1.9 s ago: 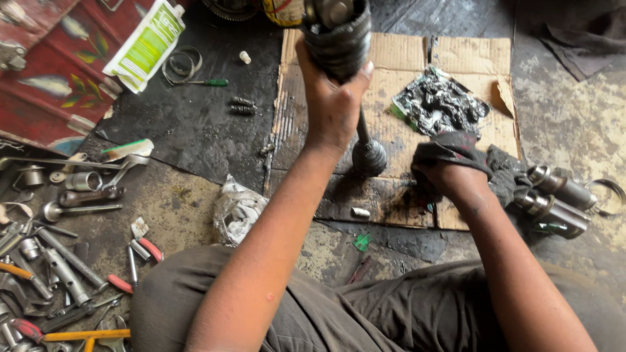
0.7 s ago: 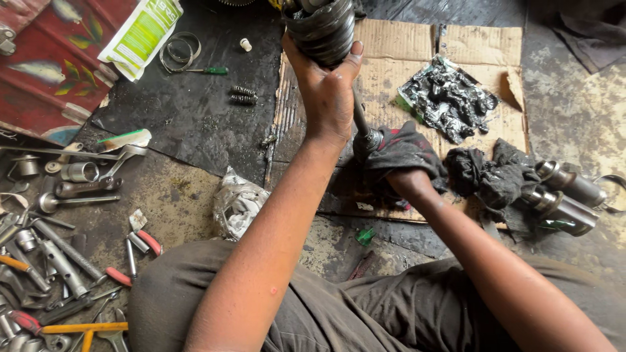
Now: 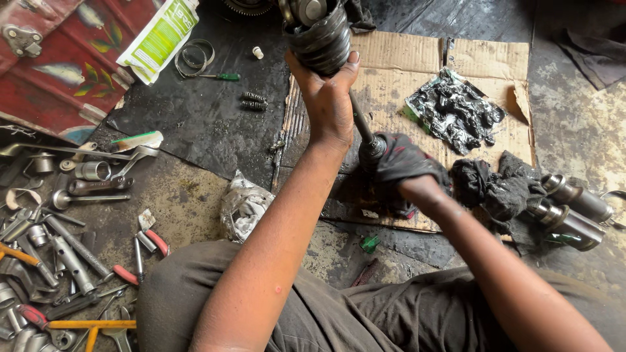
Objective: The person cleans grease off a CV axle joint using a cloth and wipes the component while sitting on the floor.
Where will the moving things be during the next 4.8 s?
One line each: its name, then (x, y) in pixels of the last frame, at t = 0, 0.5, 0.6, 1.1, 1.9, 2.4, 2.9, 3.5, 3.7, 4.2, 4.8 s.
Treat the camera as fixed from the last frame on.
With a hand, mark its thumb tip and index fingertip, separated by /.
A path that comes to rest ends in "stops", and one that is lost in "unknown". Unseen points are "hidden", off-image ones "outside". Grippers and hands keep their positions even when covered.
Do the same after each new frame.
CV axle with black rubber boots: (327, 59) (362, 83) (353, 77) (386, 55) (373, 60) (402, 56) (399, 62) (395, 61) (418, 66) (421, 92) (386, 68)
left hand: (355, 56)/(315, 29) (398, 71)/(349, 43) (392, 75)/(347, 43) (408, 72)/(384, 48) (402, 70)/(377, 49) (412, 83)/(401, 59) (413, 84)/(408, 65) (410, 87)/(406, 67) (428, 98)/(429, 73) (431, 123)/(438, 97) (425, 83)/(415, 83)
right hand: (393, 164)/(387, 163) (382, 174)/(379, 169) (391, 172)/(388, 168) (396, 162)/(392, 155) (400, 164)/(397, 164) (386, 170)/(387, 165) (394, 168)/(392, 161) (393, 166)/(388, 162) (400, 165)/(396, 164) (405, 168)/(401, 157) (390, 171)/(386, 159)

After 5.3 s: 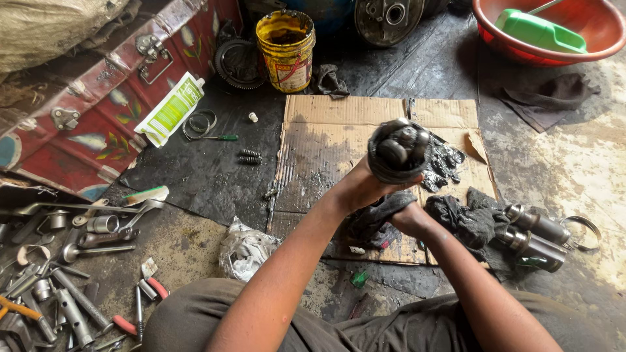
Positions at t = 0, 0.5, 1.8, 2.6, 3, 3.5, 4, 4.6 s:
CV axle with black rubber boots: (397, 164) (387, 157) (367, 137) (375, 141) (383, 145) (387, 137) (391, 136) (395, 133)
dark cloth with red marks: (378, 217) (378, 211) (380, 202) (371, 208) (369, 214) (375, 203) (386, 200) (445, 156)
left hand: (422, 181)/(425, 167) (406, 185)/(409, 166) (396, 153)/(388, 154) (401, 159)/(400, 156) (396, 165)/(392, 94) (413, 164)/(382, 97) (419, 155)/(391, 105) (416, 157)/(395, 107)
right hand: (377, 208)/(378, 213) (383, 203)/(380, 199) (371, 201)/(369, 196) (368, 204)/(366, 197) (361, 203)/(358, 187) (369, 197)/(368, 198) (377, 190)/(379, 190) (411, 175)/(416, 152)

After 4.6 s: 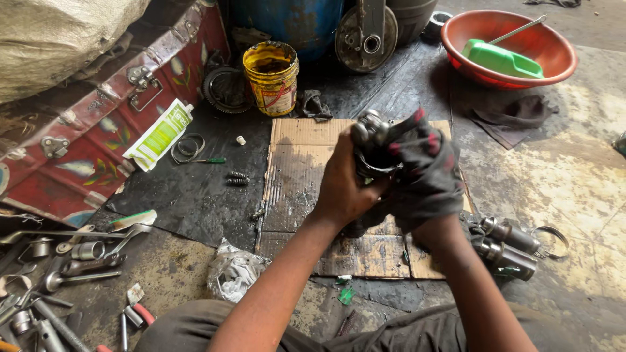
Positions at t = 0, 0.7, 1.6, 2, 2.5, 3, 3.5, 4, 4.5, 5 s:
CV axle with black rubber boots: (372, 154) (385, 171) (332, 154) (322, 152) (341, 141) (341, 144) (351, 150) (341, 153) (350, 157) (359, 156)
dark cloth with red marks: (421, 174) (463, 187) (520, 181) (380, 223) (367, 222) (372, 221) (375, 220) (375, 220) (369, 221) (362, 222)
left hand: (393, 176)/(371, 131) (406, 181)/(376, 134) (294, 136)/(342, 133) (304, 133)/(309, 117) (352, 149)/(348, 128) (355, 151)/(346, 133) (363, 164)/(357, 141) (368, 152)/(355, 138) (380, 164)/(377, 159) (382, 162)/(383, 154)
right hand: (391, 192)/(394, 170) (475, 163)/(460, 168) (478, 168)/(480, 174) (363, 231)/(364, 217) (363, 221)/(357, 214) (360, 222)/(358, 210) (377, 219)/(373, 218) (356, 237)/(354, 233) (362, 227)/(355, 218) (350, 224)/(350, 210)

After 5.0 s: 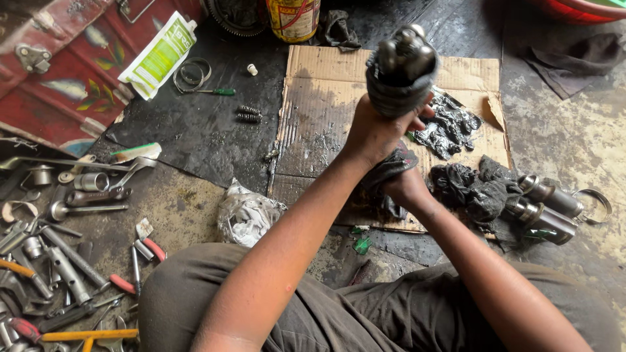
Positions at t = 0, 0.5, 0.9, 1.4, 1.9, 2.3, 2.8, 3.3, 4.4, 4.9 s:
CV axle with black rubber boots: (398, 96) (385, 101) (322, 122) (315, 140) (348, 133) (347, 140) (347, 136) (346, 137) (376, 137) (443, 138)
dark cloth with red marks: (387, 174) (404, 178) (451, 141) (502, 136) (397, 167) (433, 169) (405, 188) (414, 181) (400, 198) (462, 167)
left hand: (426, 103)/(427, 95) (419, 110)/(422, 98) (313, 73)/(319, 90) (268, 104)/(290, 120) (279, 105)/(296, 118) (290, 110)/(300, 124) (294, 112)/(301, 126) (294, 110)/(301, 126) (315, 87)/(339, 112) (443, 170)/(469, 103)
right hand: (374, 175)/(375, 160) (398, 171)/(394, 168) (466, 131)/(463, 124) (502, 135)/(500, 136) (447, 144)/(418, 132) (432, 157)/(414, 124) (417, 161)/(403, 144) (399, 180)/(399, 146) (415, 147)/(400, 122) (463, 137)/(448, 126)

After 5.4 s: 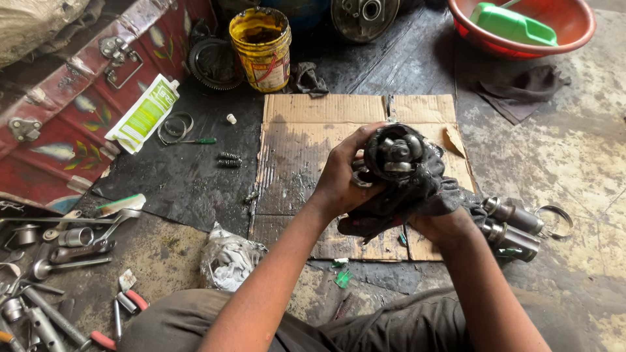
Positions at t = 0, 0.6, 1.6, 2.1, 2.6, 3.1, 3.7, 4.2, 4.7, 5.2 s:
CV axle with black rubber boots: (395, 158) (379, 150) (381, 142) (380, 119) (369, 121) (381, 111) (358, 103) (361, 123) (361, 131) (361, 152)
dark cloth with red marks: (405, 198) (407, 219) (362, 245) stops
left hand: (398, 184)/(392, 126) (394, 178)/(380, 121) (392, 151)/(384, 118) (393, 157)/(365, 107) (390, 153)/(376, 125) (387, 149)/(368, 115) (385, 149)/(358, 104) (393, 145)/(356, 101) (395, 148)/(364, 108) (393, 158)/(374, 118)
right hand: (424, 176)/(397, 170) (407, 212)/(416, 214) (386, 189)/(339, 156) (386, 177)/(372, 170) (379, 182)/(347, 167) (378, 166)/(364, 167) (360, 156)/(341, 151) (353, 140)/(350, 102) (353, 137)/(341, 115) (358, 137)/(353, 120)

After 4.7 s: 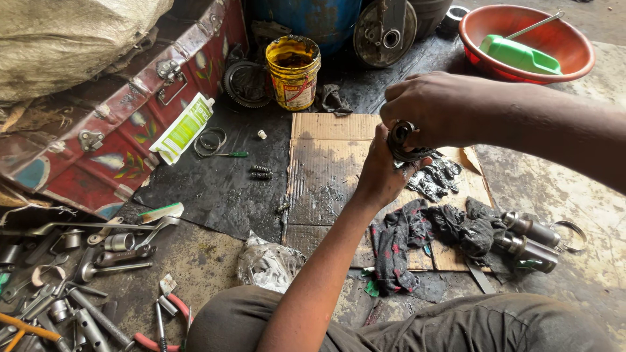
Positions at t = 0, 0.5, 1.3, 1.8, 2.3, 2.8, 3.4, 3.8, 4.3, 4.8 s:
CV axle with black rubber boots: (403, 143) (401, 161) (395, 163) (400, 148) (387, 149) (376, 144) (387, 146) (393, 154) (411, 179) (418, 174)
dark cloth with red marks: (396, 244) (396, 244) (396, 244) (396, 244) (401, 240) (398, 238) (445, 160) (410, 226) (450, 229) (450, 241)
left hand: (432, 159)/(403, 123) (429, 168)/(411, 132) (404, 175)/(406, 146) (404, 168)/(401, 133) (401, 174)/(387, 118) (383, 170)/(380, 122) (392, 173)/(392, 128) (393, 183)/(384, 119) (405, 210)/(426, 159) (429, 201)/(432, 146)
right hand: (401, 147)/(390, 128) (402, 148)/(397, 133) (443, 153)/(412, 148) (449, 125)/(433, 111) (389, 264)/(390, 245) (402, 250)/(410, 234) (462, 162)/(467, 144) (457, 176)/(443, 158) (464, 215)/(458, 216) (456, 217)/(454, 219)

